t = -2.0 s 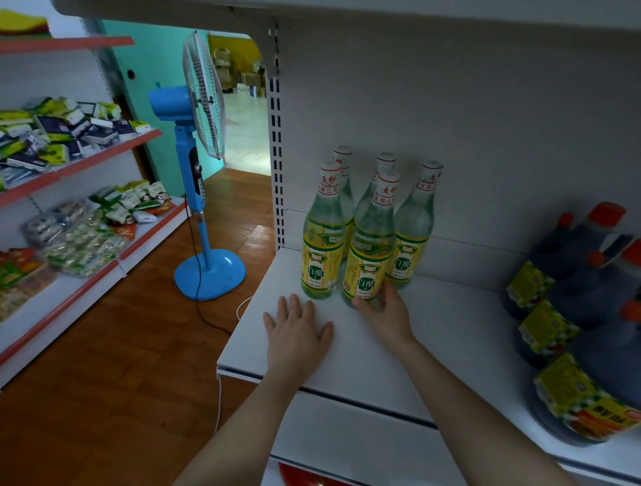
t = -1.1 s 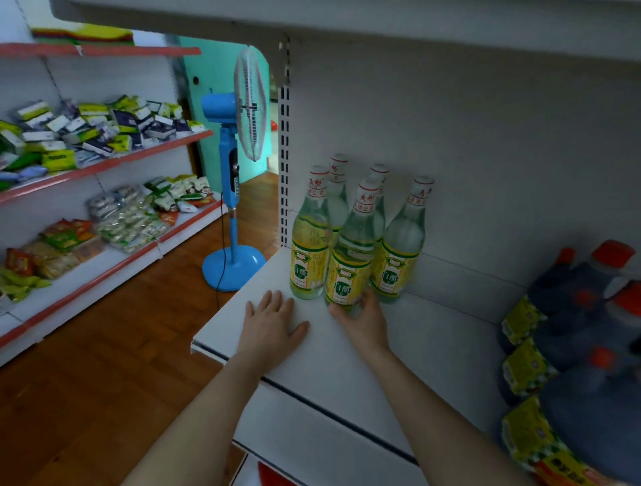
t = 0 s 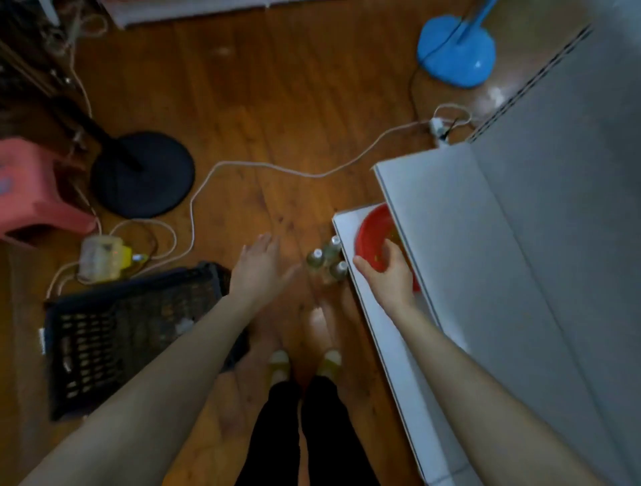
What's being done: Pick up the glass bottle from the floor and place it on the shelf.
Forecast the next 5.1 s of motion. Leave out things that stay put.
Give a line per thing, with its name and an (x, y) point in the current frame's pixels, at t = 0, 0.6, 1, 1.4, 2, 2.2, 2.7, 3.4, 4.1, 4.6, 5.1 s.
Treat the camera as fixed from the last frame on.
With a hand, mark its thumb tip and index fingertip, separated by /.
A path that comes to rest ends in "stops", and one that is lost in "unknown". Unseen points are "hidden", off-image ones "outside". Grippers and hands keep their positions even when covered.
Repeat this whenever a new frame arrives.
clear glass bottle with yellow label: (316, 260) (316, 260) (313, 259) (301, 271) (280, 202) (368, 93) hidden outside outside outside outside
clear glass bottle with yellow label: (339, 272) (339, 272) (339, 270) (339, 279) (380, 238) (524, 168) hidden outside outside outside outside
left hand: (300, 261)/(275, 229) (312, 276)/(296, 258) (320, 270)/(308, 253) (309, 288)/(292, 267) (313, 264)/(291, 205) (388, 207)/(345, 106) unknown
right hand: (353, 258)/(382, 241) (325, 288)/(342, 279) (324, 277)/(340, 268) (322, 289)/(342, 279) (326, 277)/(364, 241) (406, 233)/(471, 183) unknown

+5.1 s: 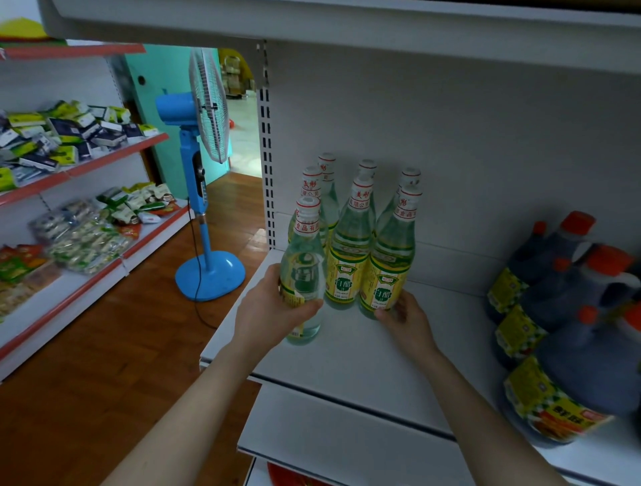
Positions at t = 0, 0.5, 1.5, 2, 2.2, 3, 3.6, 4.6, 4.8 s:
clear glass bottle with yellow label: (303, 273) (303, 274) (299, 267) (294, 262) (294, 262) (296, 262) (290, 260) stops
left hand: (322, 302)/(296, 276) (325, 308)/(298, 277) (308, 325)/(286, 301) (305, 317)/(282, 294) (306, 316)/(287, 298) (301, 317)/(282, 297) (301, 324)/(268, 306) outside outside
right hand: (376, 315)/(388, 291) (370, 319)/(392, 298) (369, 344)/(396, 321) (369, 344)/(396, 322) (369, 344)/(397, 322) (370, 343)/(396, 322) (371, 344)/(398, 322) outside outside

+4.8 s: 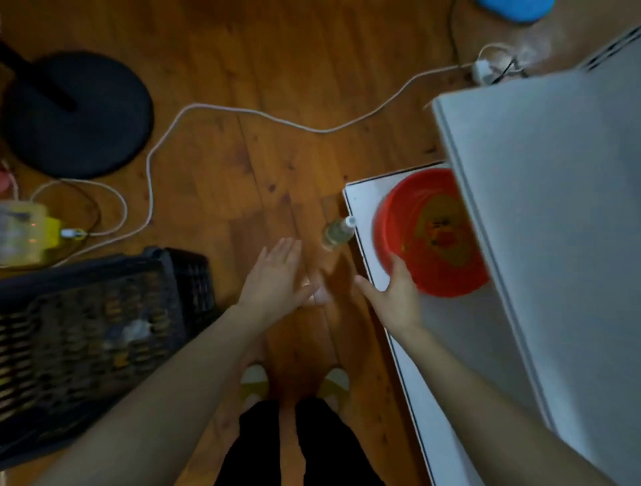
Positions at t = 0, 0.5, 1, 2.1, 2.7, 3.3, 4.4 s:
clear glass bottle with yellow label: (339, 233) (344, 228) (332, 260) hidden hidden hidden hidden
left hand: (318, 278)/(297, 231) (339, 249)/(329, 218) (328, 291)/(321, 259) unknown
right hand: (356, 278)/(388, 252) (331, 237)/(351, 220) (323, 268)/(336, 248) unknown

